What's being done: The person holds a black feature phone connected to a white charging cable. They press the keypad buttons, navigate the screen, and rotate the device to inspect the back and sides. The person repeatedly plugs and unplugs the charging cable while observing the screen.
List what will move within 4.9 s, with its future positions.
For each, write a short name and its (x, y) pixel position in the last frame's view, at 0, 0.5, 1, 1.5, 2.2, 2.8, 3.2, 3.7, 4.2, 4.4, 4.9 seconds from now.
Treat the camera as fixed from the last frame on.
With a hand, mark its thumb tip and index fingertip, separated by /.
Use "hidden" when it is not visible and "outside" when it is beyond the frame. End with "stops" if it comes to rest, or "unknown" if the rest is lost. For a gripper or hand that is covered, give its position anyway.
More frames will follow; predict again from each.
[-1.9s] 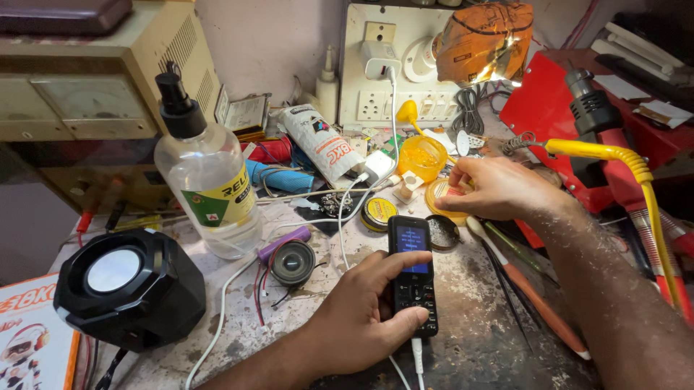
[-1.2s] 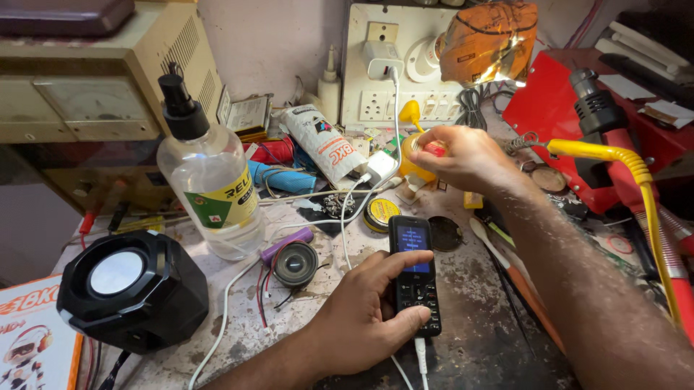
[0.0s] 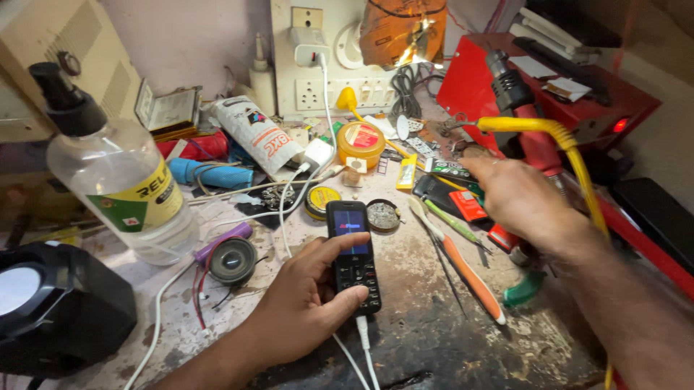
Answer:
black feature phone: (352, 258) (332, 255) (314, 244) (304, 243) (303, 252) (304, 257) (301, 250) (311, 260) (312, 253) (312, 257) (309, 250)
white charging cable: (367, 347) (367, 347) (367, 347) (355, 337) (349, 343) (342, 347) (342, 334) (329, 348) (319, 337) stops
green-handled wire cutter: (478, 192) (459, 194) (446, 189) (456, 201) (460, 203) stops
left hand: (362, 297)/(364, 239) (341, 292)/(346, 239) (323, 282)/(329, 228) (312, 280)/(319, 225) (308, 293)/(317, 233) (309, 299)/(318, 239) (309, 289)/(312, 231) (313, 292)/(324, 244) (311, 294)/(325, 240) (312, 296)/(327, 246) (307, 287)/(323, 237)
right hand: (488, 186)/(465, 163) (471, 186)/(462, 177) (458, 179)/(449, 168) (451, 203)/(446, 191) (460, 214)/(457, 202) (474, 290)/(459, 267) (444, 235)/(424, 213) (377, 184)/(370, 170) (335, 153)/(320, 146) (280, 148)/(272, 142) (268, 147)/(244, 142)

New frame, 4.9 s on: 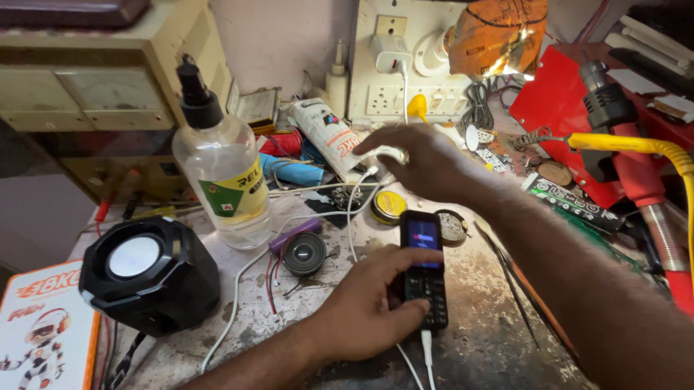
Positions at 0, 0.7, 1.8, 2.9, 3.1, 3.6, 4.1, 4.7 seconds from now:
black feature phone: (423, 271) (434, 291) (429, 285) (426, 279) (425, 276) (423, 267) (417, 262) (413, 262)
white charging cable: (428, 360) (422, 373) (414, 342) stops
white BKC packet: (329, 136) (329, 136) (329, 136) (324, 130) (321, 87) (295, 70) (274, 82) (274, 82)
white charger adapter: (390, 166) (390, 166) (399, 153) (404, 161) stops
left hand: (422, 310)/(437, 259) (435, 320)/(447, 286) (431, 309)/(445, 277) (425, 306)/(441, 272) (423, 304)/(438, 272) (422, 301)/(439, 269) (415, 293)/(433, 261) (412, 288)/(429, 259)
right hand: (380, 160)/(357, 153) (441, 151)/(448, 132) (391, 173)/(395, 156) (346, 133)/(336, 119) (341, 45)/(337, 36) outside (323, 70)/(314, 67) (343, 145)/(334, 142)

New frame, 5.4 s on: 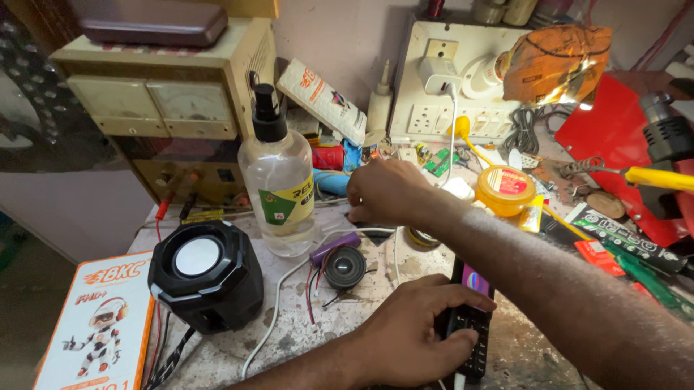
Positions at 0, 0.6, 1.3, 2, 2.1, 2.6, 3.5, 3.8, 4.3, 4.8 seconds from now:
black feature phone: (470, 317) (473, 292) (474, 282) (476, 282) (476, 283) (467, 278) (492, 305) (493, 330) (494, 297) (488, 283)
white charging cable: (460, 382) (460, 382) (460, 382) (460, 382) (460, 382) (460, 382) (460, 382) (460, 382) (460, 382) (493, 379)
white charger adapter: (458, 190) (458, 190) (458, 190) (458, 190) (458, 190) (454, 186) (399, 167) stops
left hand: (469, 342)/(485, 306) (464, 330)/(481, 301) (475, 328)/(486, 297) (469, 320)/(484, 292) (470, 316)/(485, 288) (465, 307)/(476, 280) (482, 331)/(495, 298) (487, 328)/(500, 297) (487, 312)/(498, 289) (486, 307)/(484, 302)
right hand: (359, 220)/(362, 207) (399, 119)/(392, 112) (464, 14)/outside outside (528, 45)/(545, 35) (458, 200)/(449, 168) (428, 228)/(429, 218) (386, 268)/(390, 253) (517, 212)/(507, 202) (497, 310)/(493, 300)

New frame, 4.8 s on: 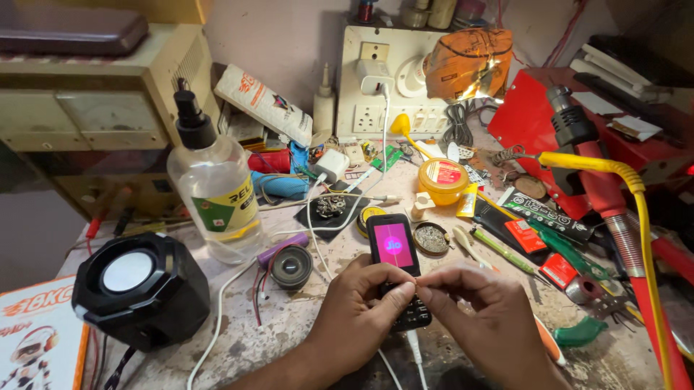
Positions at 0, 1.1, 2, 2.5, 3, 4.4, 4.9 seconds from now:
black feature phone: (397, 269) (403, 306) (424, 320) stops
white charging cable: (418, 360) (422, 384) outside stops
left hand: (412, 293)/(412, 288) (412, 333)/(412, 296) (399, 330)/(386, 324) (401, 341)/(381, 336) (407, 343)/(392, 329) (399, 326)/(394, 326) (388, 339)/(384, 335)
right hand: (426, 295)/(423, 286) (425, 309)/(422, 299) (413, 326)/(419, 316) (413, 332)/(416, 326) (412, 332)/(402, 323) (416, 327)/(420, 323) (415, 344)/(418, 340)

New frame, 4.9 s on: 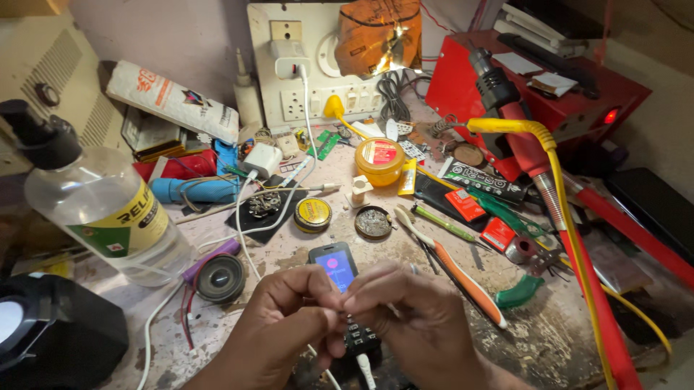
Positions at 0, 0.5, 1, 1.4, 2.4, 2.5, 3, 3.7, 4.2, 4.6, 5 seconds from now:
left hand: (333, 317)/(330, 314) (336, 334)/(325, 340) (347, 315)/(354, 313) (352, 299)/(359, 300) (359, 322)/(369, 331) (359, 324)/(373, 337) (353, 332)/(364, 341) (362, 341)/(368, 331) (328, 267)/(320, 278) (320, 264)/(321, 241) (346, 258)/(345, 223)
right hand: (357, 316)/(359, 312) (358, 324)/(360, 318) (374, 301)/(375, 294) (370, 294)/(366, 283) (374, 304)/(370, 295) (374, 301)/(371, 294) (384, 300)/(373, 311) (404, 301)/(390, 312) (463, 212)/(449, 210) (454, 209)/(436, 217) (419, 231)/(410, 223)

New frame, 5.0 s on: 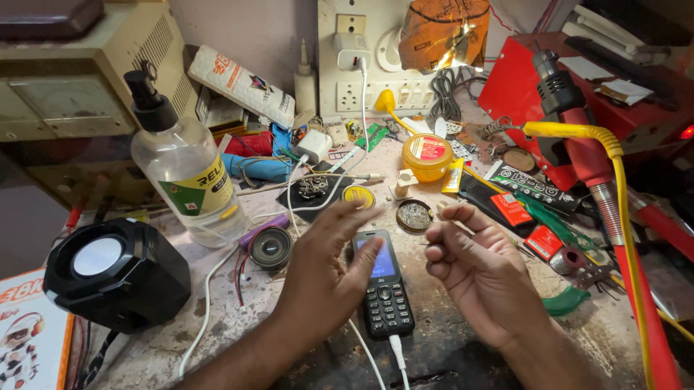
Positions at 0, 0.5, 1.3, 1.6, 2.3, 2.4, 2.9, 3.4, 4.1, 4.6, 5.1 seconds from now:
black feature phone: (383, 284) (383, 284) (385, 265) (397, 259) (374, 231) (373, 233) (373, 233) (373, 232) (383, 233) (387, 238) (378, 234)
white charging cable: (401, 364) (401, 364) (413, 346) (425, 353) (404, 310) (402, 311) (404, 312) (403, 312) (397, 322) (387, 329) (385, 317)
left hand: (382, 243)/(385, 209) (382, 243)/(383, 239) (370, 261)/(347, 230) (398, 260)/(411, 251) (365, 237)/(382, 232) (367, 239)/(382, 231) (374, 242)/(378, 223) (375, 242)/(370, 212) (380, 241)/(377, 207) (380, 241)/(384, 217) (357, 230)/(381, 220)
right hand: (455, 227)/(447, 219) (418, 253)/(430, 220) (424, 237)/(414, 241) (425, 232)/(417, 232) (417, 281)/(415, 270) (414, 278)/(412, 266) (412, 282)/(410, 270) (413, 281)/(411, 269) (412, 282)/(404, 270) (415, 292)/(402, 282) (409, 279)/(405, 267)

